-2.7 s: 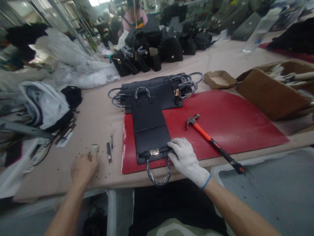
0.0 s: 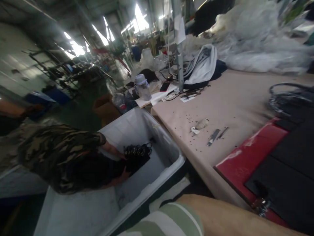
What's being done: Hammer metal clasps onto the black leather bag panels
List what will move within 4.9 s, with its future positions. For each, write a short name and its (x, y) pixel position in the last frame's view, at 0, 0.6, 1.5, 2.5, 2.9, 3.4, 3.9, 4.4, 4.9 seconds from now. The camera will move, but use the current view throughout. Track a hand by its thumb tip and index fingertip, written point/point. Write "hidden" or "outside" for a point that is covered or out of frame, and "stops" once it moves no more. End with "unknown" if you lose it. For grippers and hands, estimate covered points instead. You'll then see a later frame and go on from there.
flat metal pronged punch: (213, 137) (213, 137) (213, 137) (211, 139) (238, 155) (283, 203) (283, 206) (282, 206) (300, 219)

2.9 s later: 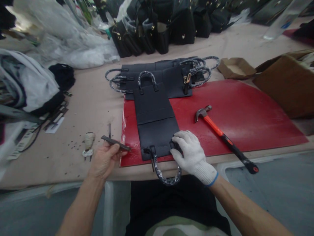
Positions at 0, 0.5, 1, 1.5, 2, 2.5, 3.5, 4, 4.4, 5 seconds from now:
claw hammer with orange and black handle: (222, 135) (222, 135) (222, 135) (222, 135) (222, 135) (221, 132) (198, 159) (213, 140) (218, 140) (219, 140)
flat metal pronged punch: (116, 144) (148, 146) (149, 147) (149, 147) (155, 146) (157, 142) (160, 143) (159, 142) (158, 145) (152, 146)
left hand: (123, 143)/(118, 142) (152, 146)/(153, 144) (154, 147)/(154, 145) (154, 147)/(154, 145) (158, 147)/(161, 144) (158, 146)/(161, 144) (159, 146)/(163, 144) (159, 147)/(162, 145) (162, 148)/(163, 145) (159, 148)/(160, 147)
right hand: (173, 149)/(172, 141) (173, 149)/(172, 141) (174, 149)/(172, 141) (174, 149)/(173, 141) (182, 146)/(181, 137) (224, 138)/(222, 132) (210, 159)/(213, 165) (211, 146)/(215, 152) (198, 141)/(197, 131) (174, 152)/(173, 140)

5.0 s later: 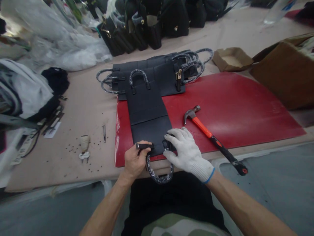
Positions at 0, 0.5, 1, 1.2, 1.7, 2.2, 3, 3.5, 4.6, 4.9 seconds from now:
claw hammer with orange and black handle: (211, 136) (211, 136) (211, 136) (211, 136) (211, 136) (213, 134) (201, 149) (203, 134) (205, 137) (205, 137)
flat metal pronged punch: (144, 146) (143, 145) (146, 146) (147, 146) (151, 143) (154, 141) (156, 142) (156, 142) (106, 137) (110, 137)
left hand: (150, 148)/(152, 146) (147, 145)/(148, 142) (151, 146)/(152, 144) (152, 146)/(153, 144) (155, 145)/(157, 143) (155, 144)/(158, 143) (156, 145)/(159, 145) (157, 145)/(159, 144) (107, 142)/(107, 144) (108, 143)/(109, 142)
right hand: (166, 151)/(165, 138) (166, 151)/(165, 138) (166, 151)/(165, 137) (166, 151)/(165, 137) (169, 149)/(168, 136) (217, 142)/(213, 136) (201, 161)/(197, 158) (201, 136)/(201, 130) (166, 151)/(163, 139) (166, 148)/(163, 138)

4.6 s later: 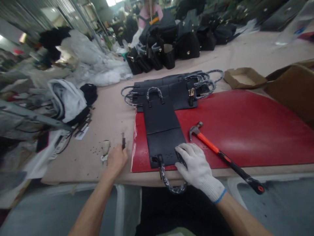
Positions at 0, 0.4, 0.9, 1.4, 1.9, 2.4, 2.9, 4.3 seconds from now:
claw hammer with orange and black handle: (218, 152) (218, 152) (218, 152) (218, 152) (218, 152) (218, 152) (218, 152) (209, 171)
flat metal pronged punch: (124, 144) (127, 144) (124, 151) stops
thin metal hole punch: (123, 136) (123, 136) (120, 136) (120, 143) (161, 149) (163, 150) (165, 151) (169, 155)
left hand: (124, 148)/(124, 150) (125, 149)/(126, 148) (124, 138)/(119, 144) (123, 141)/(122, 144) (164, 149)/(163, 149) (164, 151)/(165, 151) (166, 153)/(169, 154) (168, 155)/(171, 156)
right hand: (179, 161)/(176, 149) (178, 159)/(176, 148) (178, 161)/(175, 148) (177, 162)/(175, 150) (177, 162)/(175, 150) (178, 163)/(175, 151) (192, 153)/(190, 145) (203, 172)/(210, 180)

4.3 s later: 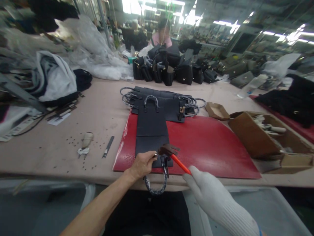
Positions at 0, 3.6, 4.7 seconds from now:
claw hammer with orange and black handle: (189, 172) (207, 157) (207, 157)
thin metal hole punch: (156, 156) (103, 139) (103, 139)
left hand: (155, 156)/(157, 158) (104, 143)/(106, 142) (189, 119)/(187, 121)
right hand: (184, 172)/(188, 179) (177, 155)/(177, 148) (185, 155)/(191, 147)

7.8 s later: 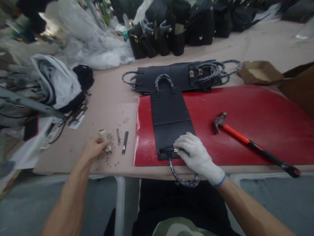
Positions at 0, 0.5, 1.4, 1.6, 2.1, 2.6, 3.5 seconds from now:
tape-wrapped punch tool: (104, 140) (141, 151) (151, 152) (153, 153) (152, 155) (154, 151) (157, 155)
left hand: (112, 140)/(105, 144) (149, 150)/(146, 147) (159, 154)/(157, 149) (159, 154)/(158, 150) (159, 154)/(158, 150) (161, 153)/(159, 150) (161, 153)/(160, 150)

